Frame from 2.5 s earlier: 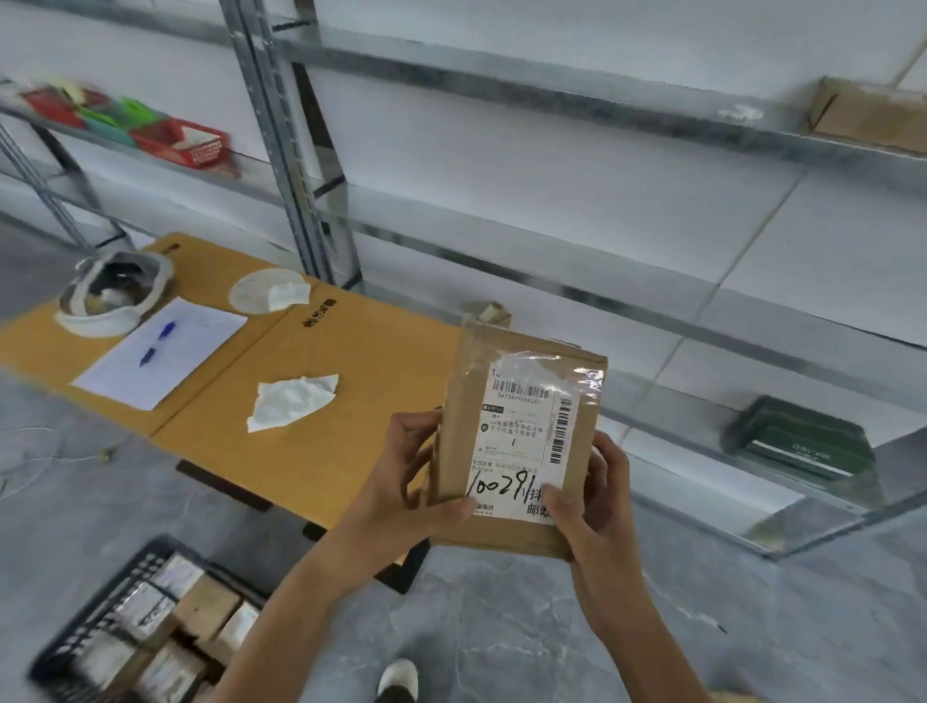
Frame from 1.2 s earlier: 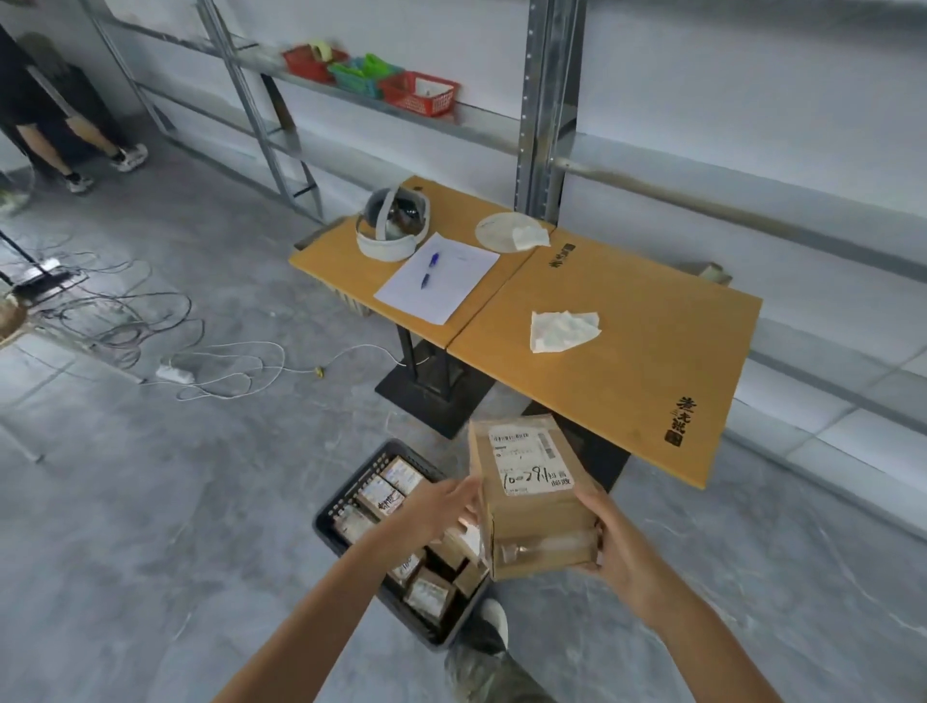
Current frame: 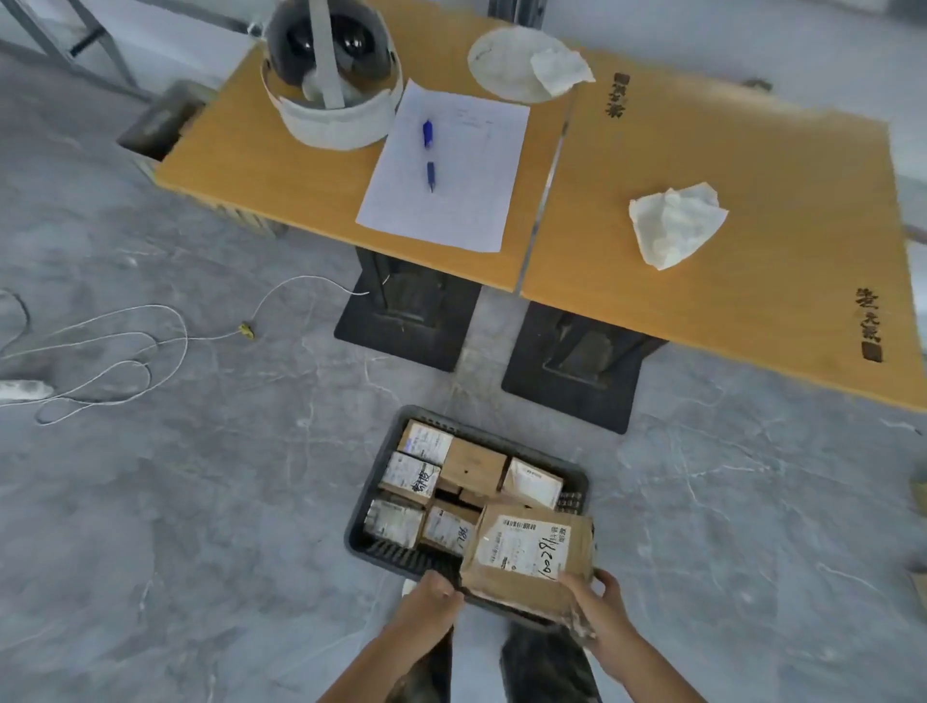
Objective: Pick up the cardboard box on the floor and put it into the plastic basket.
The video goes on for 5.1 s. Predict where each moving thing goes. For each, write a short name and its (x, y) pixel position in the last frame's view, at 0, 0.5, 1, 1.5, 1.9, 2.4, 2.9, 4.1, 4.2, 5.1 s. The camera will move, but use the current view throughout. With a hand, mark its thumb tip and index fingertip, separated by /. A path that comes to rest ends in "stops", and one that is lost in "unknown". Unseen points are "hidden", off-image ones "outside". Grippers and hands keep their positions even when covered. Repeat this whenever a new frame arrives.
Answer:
cardboard box with handwritten number on label: (529, 558) (462, 524) stops
left hand: (461, 588)/(460, 598) (421, 542)/(426, 541) (418, 529)/(424, 531) (650, 351)/(657, 353) outside outside outside outside outside outside
right hand: (554, 573)/(581, 572) (477, 535)/(495, 525) (503, 528)/(499, 526) (816, 441)/(797, 430) outside outside outside outside outside outside

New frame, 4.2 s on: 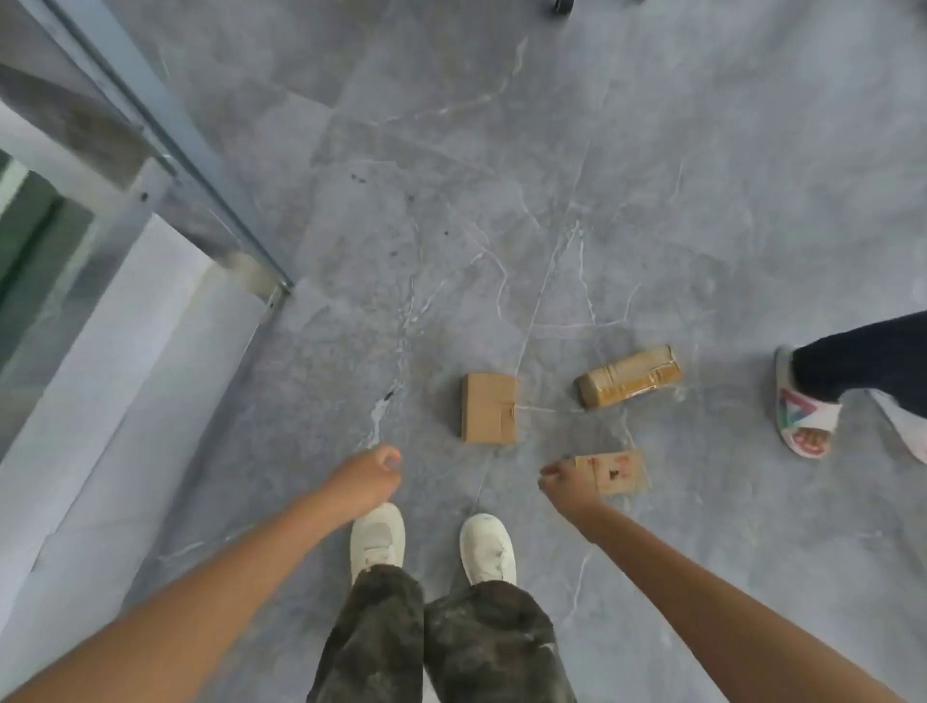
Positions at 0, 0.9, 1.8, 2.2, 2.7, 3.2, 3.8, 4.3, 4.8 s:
left hand: (393, 469)/(397, 457) (462, 416)/(453, 364) unknown
right hand: (542, 479)/(539, 476) (544, 420)/(555, 378) unknown

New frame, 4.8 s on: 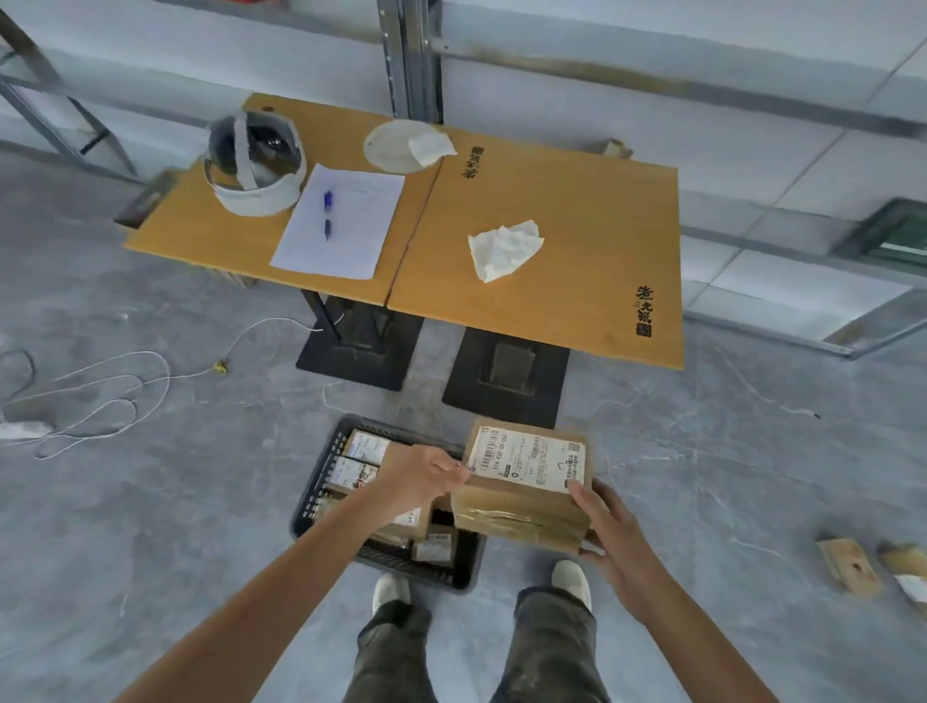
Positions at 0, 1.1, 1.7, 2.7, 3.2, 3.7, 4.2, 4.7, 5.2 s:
cardboard box with large white shipping label: (523, 483) (425, 518) (455, 521) (450, 538) (450, 538) (450, 538) (450, 538) hidden hidden
left hand: (473, 471)/(462, 473) (421, 520)/(413, 512) (443, 526)/(439, 523) (371, 440)/(379, 439) (367, 424)/(351, 389) (306, 297)/(298, 258) (525, 274)/(536, 259) outside outside
right hand: (567, 483)/(572, 471) (444, 501)/(461, 499) (467, 533)/(462, 533) (477, 468)/(468, 466) (495, 445)/(502, 431) (541, 341)/(538, 331) (683, 348)/(672, 332) outside outside

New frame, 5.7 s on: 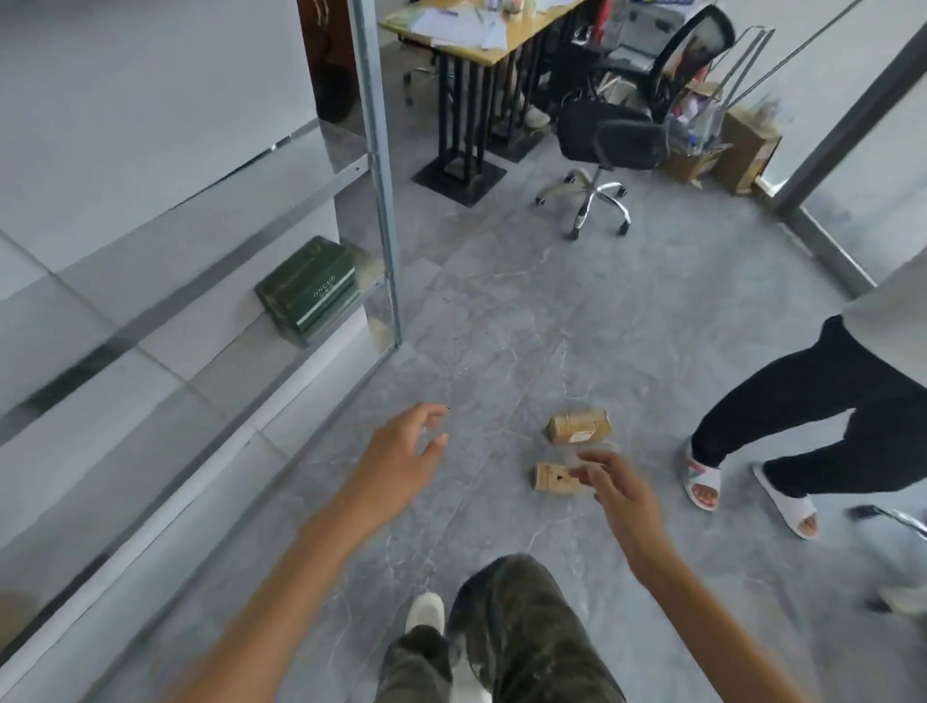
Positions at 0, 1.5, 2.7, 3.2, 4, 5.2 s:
small cardboard box with red print: (558, 478) (516, 484) (281, 338) (278, 663) hidden hidden
left hand: (442, 432)/(447, 410) (480, 447)/(480, 450) (214, 351)/(221, 373) outside unknown
right hand: (591, 466)/(575, 458) (500, 466)/(520, 459) (252, 439)/(314, 332) (380, 555)/(327, 540) unknown

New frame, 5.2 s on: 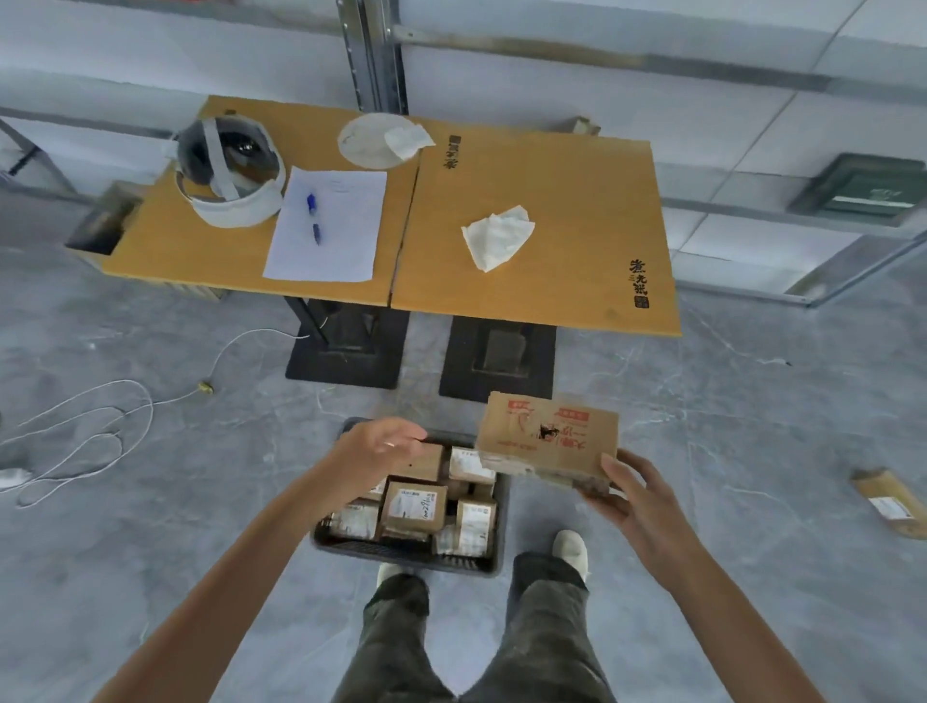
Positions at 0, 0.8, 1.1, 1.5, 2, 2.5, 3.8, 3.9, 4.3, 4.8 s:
cardboard box with large white shipping label: (474, 528) (474, 528) (474, 528) (474, 528) (469, 524) (460, 525) (462, 502) stops
small cardboard box with red print: (547, 439) (411, 469) (401, 510) (414, 533) (410, 534) (428, 530) stops
left hand: (419, 447)/(428, 439) (395, 481)/(402, 433) (379, 515)/(392, 482) (405, 541)/(404, 520) (395, 532)/(396, 522) (436, 537)/(439, 534) (427, 523)/(429, 525) (429, 518)/(432, 521) (426, 533)/(436, 513) (419, 515)/(421, 511)
right hand: (600, 461)/(603, 448) (441, 493)/(448, 452) (445, 518)/(451, 506) (461, 530)/(459, 523) (473, 518)/(470, 496) (459, 525)/(486, 504) unknown

